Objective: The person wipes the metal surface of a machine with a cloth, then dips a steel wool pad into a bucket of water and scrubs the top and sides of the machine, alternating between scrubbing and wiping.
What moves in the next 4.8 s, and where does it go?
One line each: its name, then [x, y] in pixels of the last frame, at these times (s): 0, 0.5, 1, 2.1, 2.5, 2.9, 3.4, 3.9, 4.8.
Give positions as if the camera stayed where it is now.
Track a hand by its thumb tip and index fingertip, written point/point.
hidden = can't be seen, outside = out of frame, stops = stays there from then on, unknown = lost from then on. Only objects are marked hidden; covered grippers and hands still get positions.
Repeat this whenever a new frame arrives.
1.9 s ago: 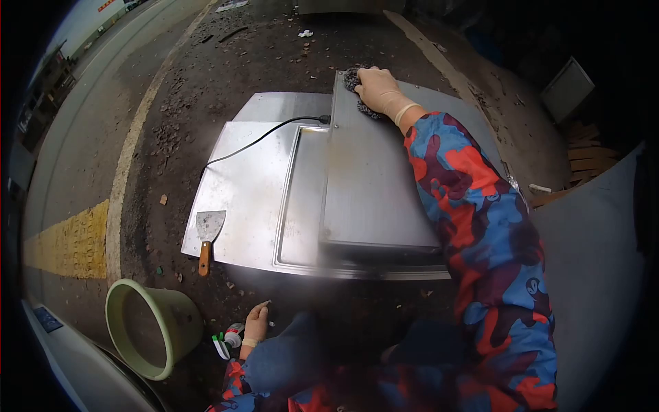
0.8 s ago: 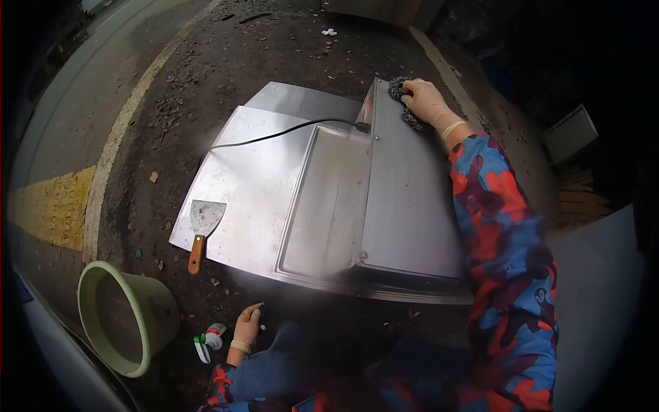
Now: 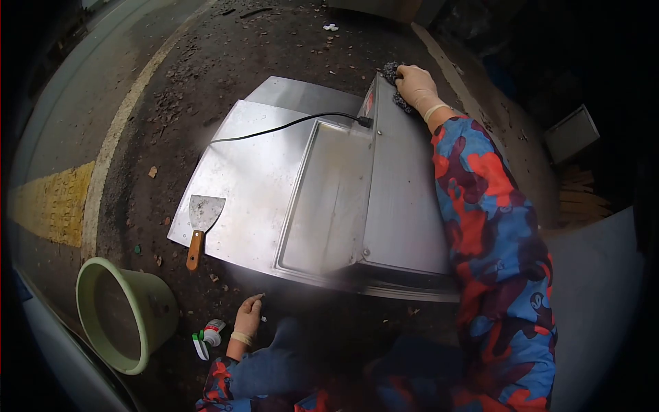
steel wool pad: [395, 84] [390, 88] [380, 89] [380, 118] [387, 114] [382, 121] [392, 107] [400, 101] hidden
left hand: [259, 302]/[263, 297] [261, 301]/[265, 297] [261, 304]/[265, 299] [274, 306]/[277, 302] [271, 306]/[275, 301] [276, 308]/[281, 302] [275, 312]/[280, 307] [270, 313]/[275, 308] [270, 313]/[273, 308]
right hand: [399, 80]/[398, 74] [389, 80]/[390, 74] [382, 83]/[382, 76] [380, 115]/[378, 105] [382, 110]/[382, 101] [378, 115]/[378, 104] [386, 87]/[388, 84] [402, 78]/[401, 70] [379, 4]/[371, 4]

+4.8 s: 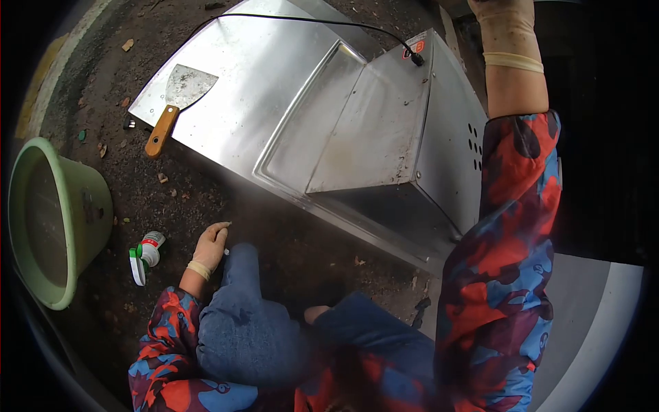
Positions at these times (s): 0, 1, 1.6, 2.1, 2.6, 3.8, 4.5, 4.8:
steel wool pad: hidden [372, 130] [365, 172] [366, 169] [394, 162] [358, 166] [337, 156] [333, 167]
left hand: [224, 231]/[228, 226] [227, 230]/[231, 225] [220, 234]/[223, 227] [222, 235]/[226, 229] [221, 232]/[226, 226] [210, 235]/[214, 227] [208, 234]/[212, 227] [204, 236]/[207, 229]
right hand: outside [376, 113]/[375, 109] [349, 161]/[344, 152] [375, 157]/[370, 149] [418, 164]/[407, 160] [362, 176]/[366, 175] [310, 191]/[314, 191] [325, 189]/[328, 187]

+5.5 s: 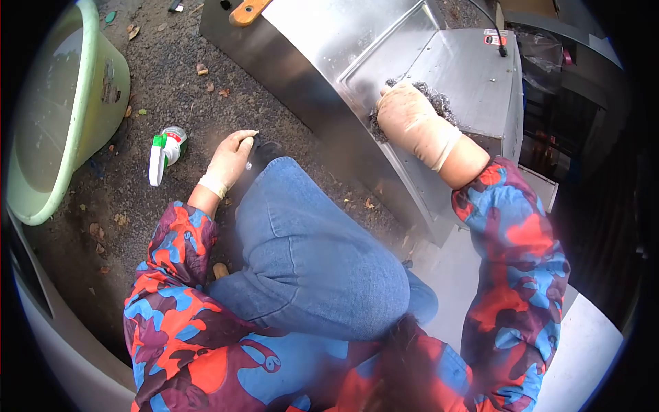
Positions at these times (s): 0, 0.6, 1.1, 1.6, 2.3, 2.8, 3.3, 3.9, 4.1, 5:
steel wool pad: [424, 103] [540, 233] [563, 209] [580, 226] [502, 246] [501, 241] [503, 237] [500, 241] [498, 242] [500, 234]
small black cloth: hidden [367, 121] [389, 91] [522, 109] [497, 104] [520, 95] [438, 67] [438, 43] [431, 43] [403, 57]
left hand: [249, 140]/[253, 134] [363, 125]/[369, 112] [406, 118]/[407, 96] [516, 145]/[531, 116] [502, 116]/[509, 98] [531, 102]/[529, 86] [437, 70]/[435, 62] [442, 44]/[445, 37] [432, 51]/[435, 47] [408, 68]/[416, 60]
right hand: [390, 122]/[389, 120] [554, 220]/[550, 209] [560, 217]/[562, 198] [569, 209]/[580, 205] [516, 236]/[520, 219] [511, 238]/[515, 221] [511, 236]/[514, 219] [510, 241]/[513, 222] [507, 243]/[508, 225] [509, 231]/[511, 213]

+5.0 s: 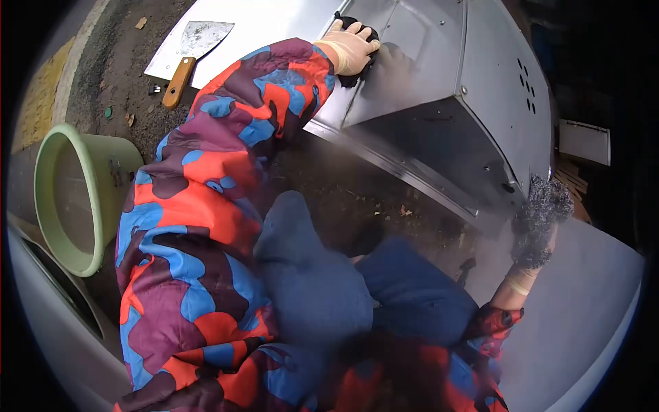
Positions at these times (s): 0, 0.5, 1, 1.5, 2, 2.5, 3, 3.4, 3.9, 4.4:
steel wool pad: [540, 219] [532, 219] [533, 219] [527, 224] [527, 226] [524, 236] [527, 243] [526, 241] [542, 242] [541, 229]
small black cloth: [355, 49] [324, 102] [342, 68] [297, 92] [311, 114] [312, 108] [314, 101] [316, 81] [356, 13] outside
left hand: [363, 59]/[373, 46] [323, 143]/[342, 123] [342, 100]/[355, 86] [284, 124]/[310, 109] [294, 156]/[321, 133] [342, 185]/[368, 175] [332, 129]/[335, 111] [330, 119]/[343, 99] [365, 26]/[367, 16] [387, 2]/[382, 0]
right hand: [551, 213]/[549, 189] [541, 221]/[543, 202] [545, 222]/[543, 202] [541, 221]/[536, 205] [536, 224]/[533, 211] [543, 235]/[539, 219] [542, 243]/[537, 229] [542, 237]/[538, 219] [551, 242]/[551, 220] [540, 216]/[541, 206]

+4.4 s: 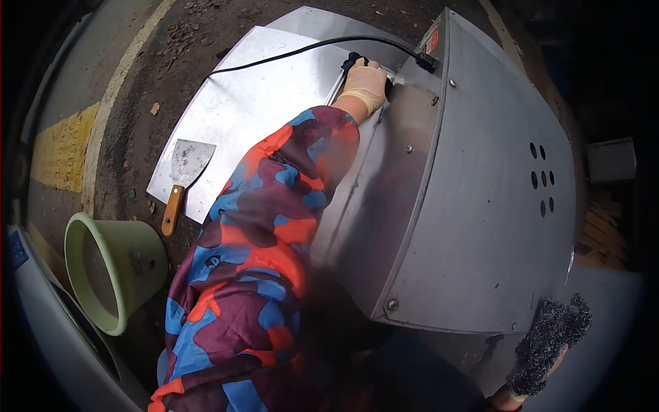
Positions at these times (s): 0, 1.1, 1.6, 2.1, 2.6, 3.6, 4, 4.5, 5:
small black cloth: [364, 70] [370, 60] [357, 76] [358, 77] [342, 91] [266, 33] [359, 78] [287, 100] [317, 60]
left hand: [380, 82]/[376, 80] [390, 78]/[392, 75] [361, 89]/[369, 81] [358, 86]/[368, 77] [341, 103]/[353, 91] [273, 31]/[273, 27] [364, 104]/[375, 94] [271, 94]/[262, 72] [330, 67]/[335, 52]
right hand: [549, 331]/[555, 312] [538, 316]/[556, 297] unknown

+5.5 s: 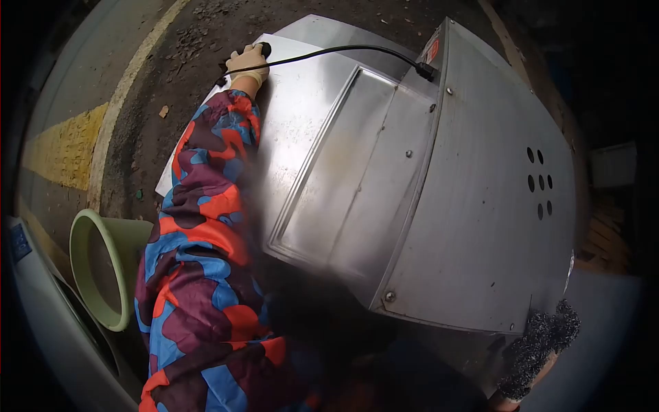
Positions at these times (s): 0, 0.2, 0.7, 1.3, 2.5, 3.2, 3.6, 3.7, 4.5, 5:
steel wool pad: [537, 347] [538, 346] [537, 348] [533, 346] [531, 333] [531, 347] [537, 351] [539, 353] [527, 373] [527, 366]
small black cloth: [255, 55] [329, 57] [318, 133] [354, 138] hidden hidden [478, 54] [479, 47] [548, 154] [551, 285]
left hand: [267, 53]/[266, 46] [346, 67]/[352, 59] [323, 173]/[340, 155] [340, 155]/[354, 138] [337, 198]/[351, 183] [459, 263]/[504, 237] [465, 54]/[472, 40] [467, 46]/[473, 35] [538, 169]/[544, 164] [520, 315]/[543, 305]
right hand: [542, 333]/[554, 316] [540, 335]/[554, 317] [549, 337]/[552, 319] [552, 332]/[552, 314] [550, 332]/[555, 310] [551, 343]/[555, 327] [554, 347]/[560, 330] [555, 346]/[562, 330] [546, 365]/[550, 350] [547, 359]/[549, 347]

